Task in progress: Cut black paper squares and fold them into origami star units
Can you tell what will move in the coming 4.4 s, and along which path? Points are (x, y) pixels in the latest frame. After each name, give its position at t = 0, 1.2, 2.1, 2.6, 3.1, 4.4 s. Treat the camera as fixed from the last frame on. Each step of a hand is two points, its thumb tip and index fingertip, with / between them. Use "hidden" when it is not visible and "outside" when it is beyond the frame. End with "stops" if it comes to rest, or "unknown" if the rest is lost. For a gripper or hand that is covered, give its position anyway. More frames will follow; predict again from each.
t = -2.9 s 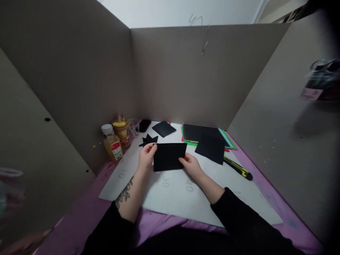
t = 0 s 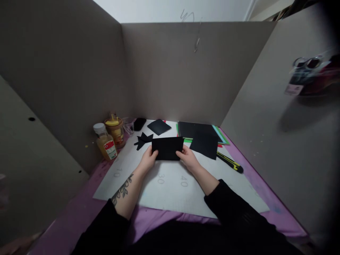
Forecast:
black paper square: (167, 149) (168, 149) (170, 150) (174, 147) (166, 133) (177, 142)
left hand: (159, 150)/(159, 145) (160, 151)/(161, 149) (160, 151)/(161, 154) (164, 158)/(163, 159) (160, 149)/(159, 149) (161, 153)/(161, 153)
right hand: (176, 151)/(176, 147) (179, 149)/(177, 145) (181, 148)/(177, 149) (185, 145)/(184, 148) (178, 146)/(175, 141) (186, 144)/(187, 143)

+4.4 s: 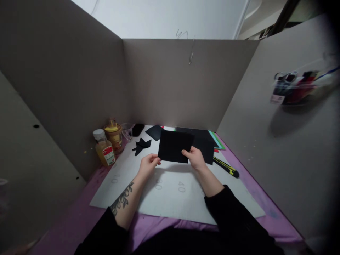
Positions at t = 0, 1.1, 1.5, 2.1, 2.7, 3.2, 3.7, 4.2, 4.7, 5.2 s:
black paper square: (175, 147) (163, 146) (164, 142) (168, 145) (166, 151) (166, 154) (168, 156) (170, 161) (167, 157) (168, 158)
left hand: (159, 158)/(159, 158) (163, 160)/(160, 162) (165, 159)/(162, 161) (164, 161)/(161, 162) (157, 157)/(156, 157) (154, 151)/(156, 155) stops
right hand: (183, 149)/(184, 148) (175, 154)/(180, 159) (166, 155)/(169, 159) (177, 151)/(180, 155) (175, 155)/(176, 154) (176, 153)/(174, 152) (179, 151)/(177, 149) (179, 151)/(178, 150) (181, 151)/(178, 151) (182, 150)/(177, 147)

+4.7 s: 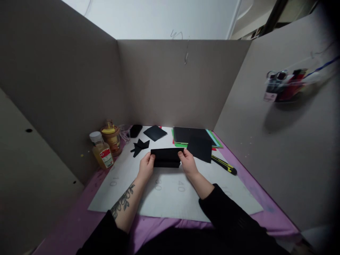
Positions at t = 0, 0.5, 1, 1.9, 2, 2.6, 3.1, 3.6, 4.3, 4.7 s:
black paper square: (166, 158) (167, 159) (168, 165) (160, 154) (160, 154) (157, 158) (172, 156) (174, 159) (173, 159) (161, 157)
black paper square: hidden hidden hidden hidden hidden (150, 143) (151, 133) (159, 130) (156, 132) (156, 132)
yellow and black utility knife: (224, 165) (224, 165) (224, 165) (224, 165) (224, 165) (224, 165) (224, 165) (215, 156) (226, 161) (189, 159)
left hand: (154, 155)/(156, 159) (154, 154)/(156, 159) (155, 156)/(151, 165) (148, 151)/(151, 151) (150, 152)/(151, 152) (145, 150)/(145, 150) (148, 131)/(146, 130) (159, 131)/(157, 126) (176, 173)/(172, 157) (163, 170)/(161, 157)
right hand: (179, 151)/(177, 151) (180, 151)/(176, 148) (178, 152)/(176, 155) (173, 160)/(173, 148) (174, 160)/(173, 147) (178, 158)/(182, 157) (184, 162)/(185, 157) (211, 158)/(211, 153) (227, 167)/(225, 162) (194, 160)/(188, 154)

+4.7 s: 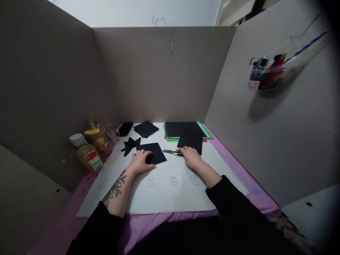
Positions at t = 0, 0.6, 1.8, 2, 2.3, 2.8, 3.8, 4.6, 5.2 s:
yellow and black utility knife: (180, 152) (181, 157) (180, 163) (180, 163) (180, 165) (184, 161) (182, 161) (179, 166) (175, 168)
left hand: (155, 166)/(152, 153) (157, 163)/(161, 156) (158, 161)/(161, 154) (158, 161)/(161, 154) unknown
right hand: (185, 154)/(179, 148) (187, 157)/(176, 153) (187, 165)/(177, 159) (186, 166)/(177, 160) (186, 167)/(176, 160) (191, 162)/(180, 156) (189, 161)/(179, 157) (186, 165)/(177, 160) (182, 166)/(174, 163)

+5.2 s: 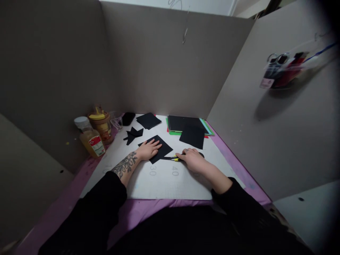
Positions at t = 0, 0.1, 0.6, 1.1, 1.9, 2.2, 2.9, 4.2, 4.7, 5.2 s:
black paper square: (157, 149) (157, 149) (157, 149) (155, 149) (157, 148) (156, 148) (156, 140) (151, 119) stops
black paper sheet: (192, 137) (192, 137) (192, 137) (192, 137) (193, 135) (192, 137) (192, 137) hidden (185, 133) (156, 129)
yellow and black utility knife: (180, 159) (178, 158) (165, 171) (197, 155) (206, 155) stops
right hand: (184, 159)/(175, 155) (183, 159)/(174, 155) (175, 168)/(162, 164) (196, 157)/(191, 149) (198, 133)/(202, 129) (166, 148)/(170, 137) (167, 141)/(169, 139) unknown

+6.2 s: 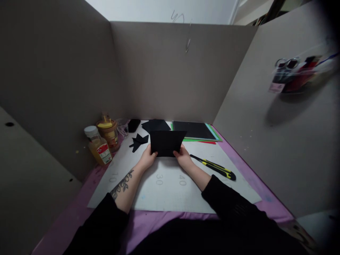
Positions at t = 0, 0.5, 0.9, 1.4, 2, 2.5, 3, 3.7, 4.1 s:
black paper sheet: (167, 143) (165, 147) (167, 157) (165, 141) (166, 144) (167, 146) (167, 141) (165, 149) (169, 147)
left hand: (157, 153)/(157, 143) (153, 151)/(153, 151) (151, 152)/(155, 151) (156, 153)/(151, 157) (156, 153)/(151, 157) (155, 150)/(153, 153) (155, 154)/(152, 158) (160, 153)/(159, 152) (162, 153)/(162, 152)
right hand: (174, 151)/(174, 143) (177, 152)/(177, 156) (177, 154)/(175, 153) (176, 153)/(180, 155) (177, 149)/(181, 154) (177, 150)/(180, 152) (176, 152)/(182, 154) (175, 152)/(178, 154) (175, 152)/(174, 151)

